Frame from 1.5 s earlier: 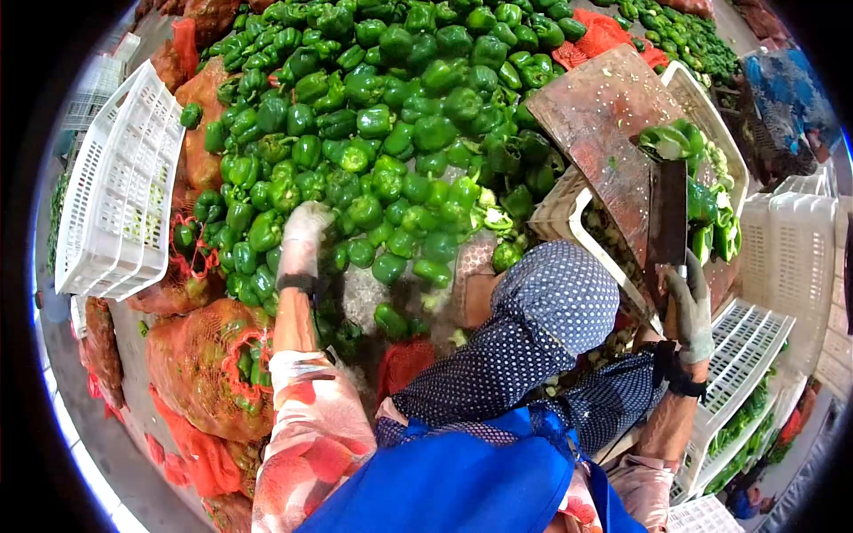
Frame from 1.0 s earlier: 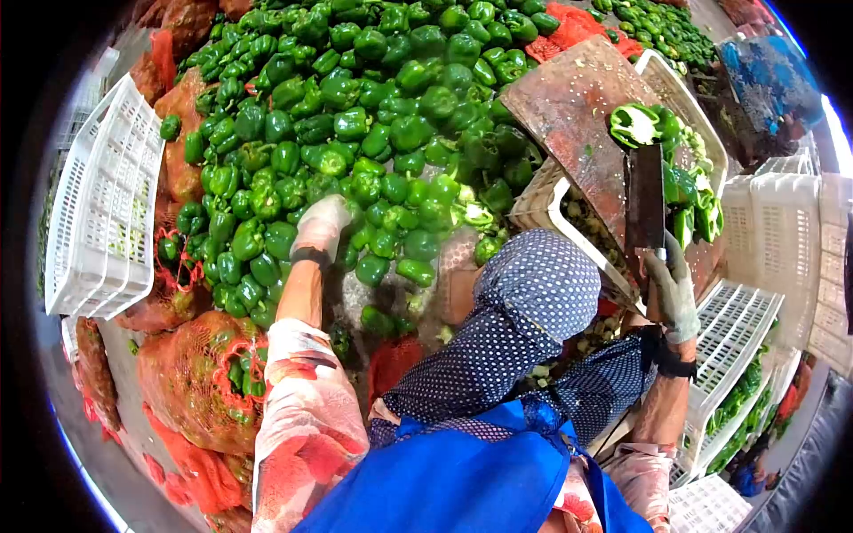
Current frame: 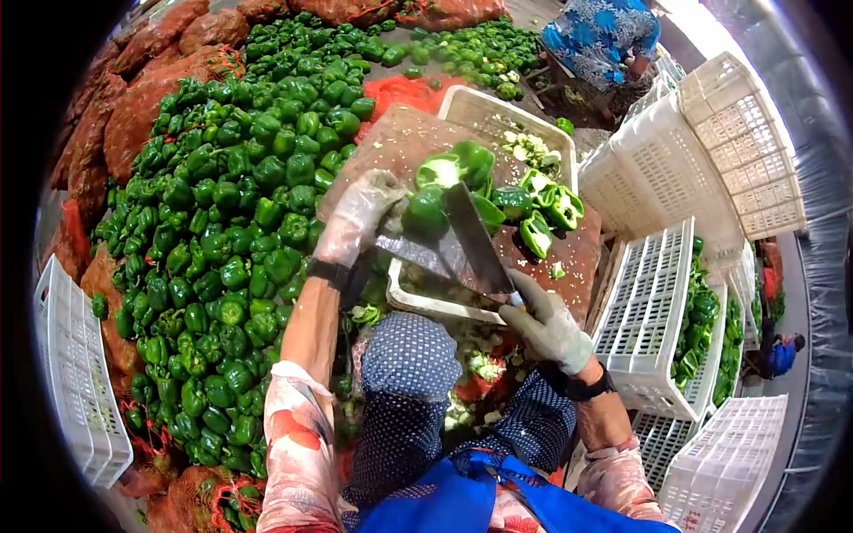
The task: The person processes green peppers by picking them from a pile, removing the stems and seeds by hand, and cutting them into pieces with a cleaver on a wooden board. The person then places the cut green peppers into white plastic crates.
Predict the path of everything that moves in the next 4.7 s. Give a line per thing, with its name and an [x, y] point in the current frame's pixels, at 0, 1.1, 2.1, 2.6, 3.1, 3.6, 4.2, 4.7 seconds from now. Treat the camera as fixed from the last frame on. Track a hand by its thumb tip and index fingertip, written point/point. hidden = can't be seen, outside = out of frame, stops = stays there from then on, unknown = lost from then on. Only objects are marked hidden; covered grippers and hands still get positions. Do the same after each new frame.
cleaver: [477, 243] [465, 239] [465, 196] [445, 214] [444, 228] [441, 232] [450, 229] [461, 168]
green bell pepper: [426, 211] [416, 292] [427, 211] hidden hidden hidden hidden hidden
green bell pepper: hidden hidden hidden hidden hidden [250, 367] [379, 194] [414, 197]
left hand: [404, 189]/[402, 189] [401, 306]/[391, 261] [413, 199]/[401, 202] [414, 210]/[413, 203] [225, 393]/[223, 386] [249, 367]/[244, 356] [402, 215]/[388, 169] [413, 213]/[404, 195]
right hand: [506, 312]/[509, 270] [483, 289]/[485, 259] [479, 263]/[484, 225] [464, 274]/[464, 249] [470, 270]/[466, 251] [461, 273]/[458, 247] [468, 277]/[470, 250] [478, 264]/[483, 217]

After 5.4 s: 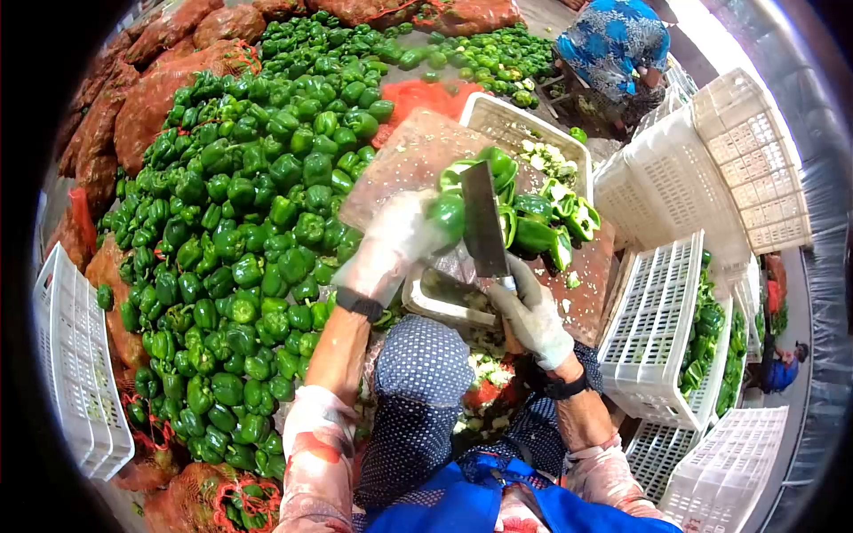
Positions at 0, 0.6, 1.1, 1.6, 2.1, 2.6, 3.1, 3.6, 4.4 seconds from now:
cleaver: [484, 224] [460, 239] [427, 235] [427, 219] [432, 217] [463, 223] [427, 194] [413, 181] [434, 195]
green bell pepper: hidden hidden hidden [184, 254] [244, 233] [412, 187] [406, 192] [412, 195] hidden
left hand: [443, 232]/[447, 208] [435, 243]/[427, 237] [349, 254]/[345, 254] [195, 263]/[185, 251] [249, 231]/[237, 221] [417, 213]/[409, 146] [415, 223]/[411, 175] [405, 203]/[401, 185] [264, 239]/[251, 223]
right hand: [496, 286]/[504, 253] [470, 277]/[475, 254] [461, 273]/[458, 247] [450, 258]/[451, 241] [453, 260]/[457, 238] [482, 268]/[483, 248] [443, 245]/[449, 227] [438, 239]/[440, 213] [451, 235]/[453, 219]

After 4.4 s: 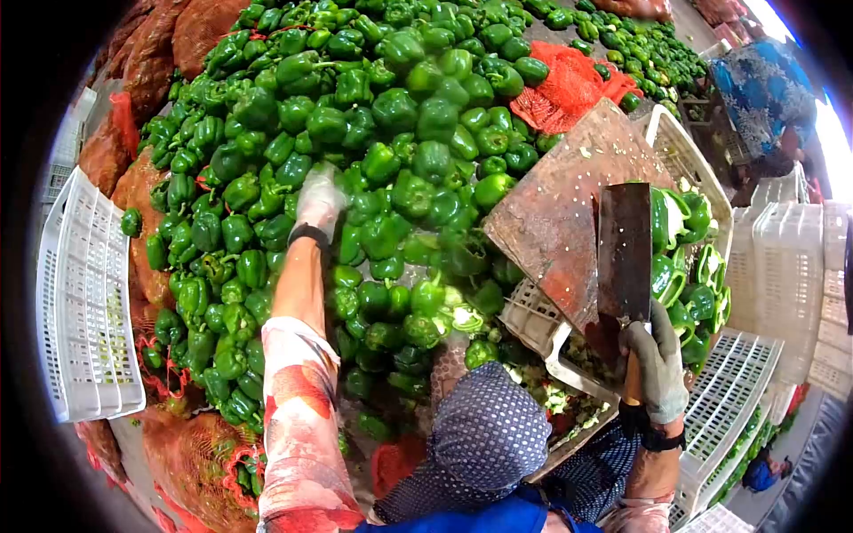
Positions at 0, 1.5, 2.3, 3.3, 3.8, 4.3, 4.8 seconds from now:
cleaver: [625, 256] [675, 307] [612, 277] [677, 506] outside outside [591, 511]
green bell pepper: [333, 180] [585, 232] [598, 246] outside outside [558, 473] outside
left hand: [346, 193]/[332, 167] [567, 262]/[555, 215] [608, 277]/[615, 209] outside/[630, 480] outside/[598, 510] [496, 507]/[510, 490] outside
right hand: [633, 327]/[633, 294] [658, 395]/[671, 345] [605, 349]/[611, 319] outside/[652, 514] outside outside [592, 528]/[606, 510]

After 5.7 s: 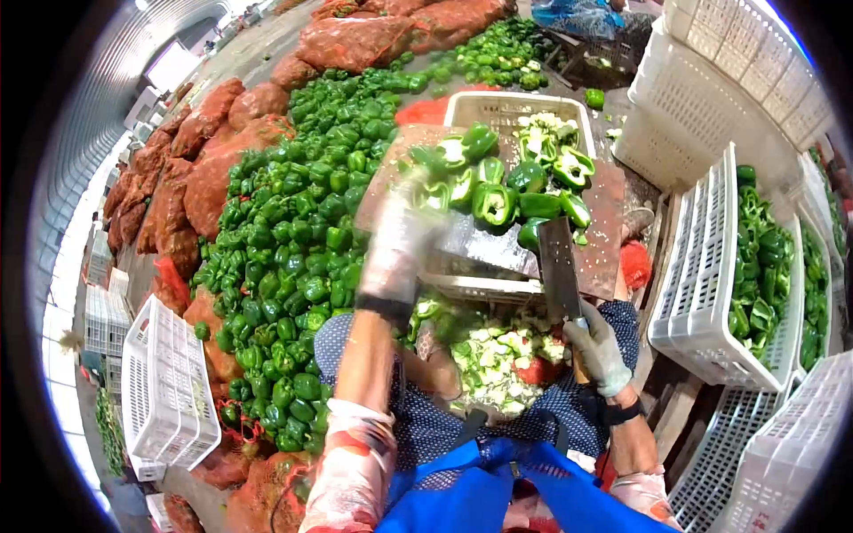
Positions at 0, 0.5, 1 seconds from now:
green pepper half: [404, 198] [409, 197] [428, 227]
left hand: [456, 211]/[444, 181] [415, 202]/[409, 182] [420, 222]/[416, 211]

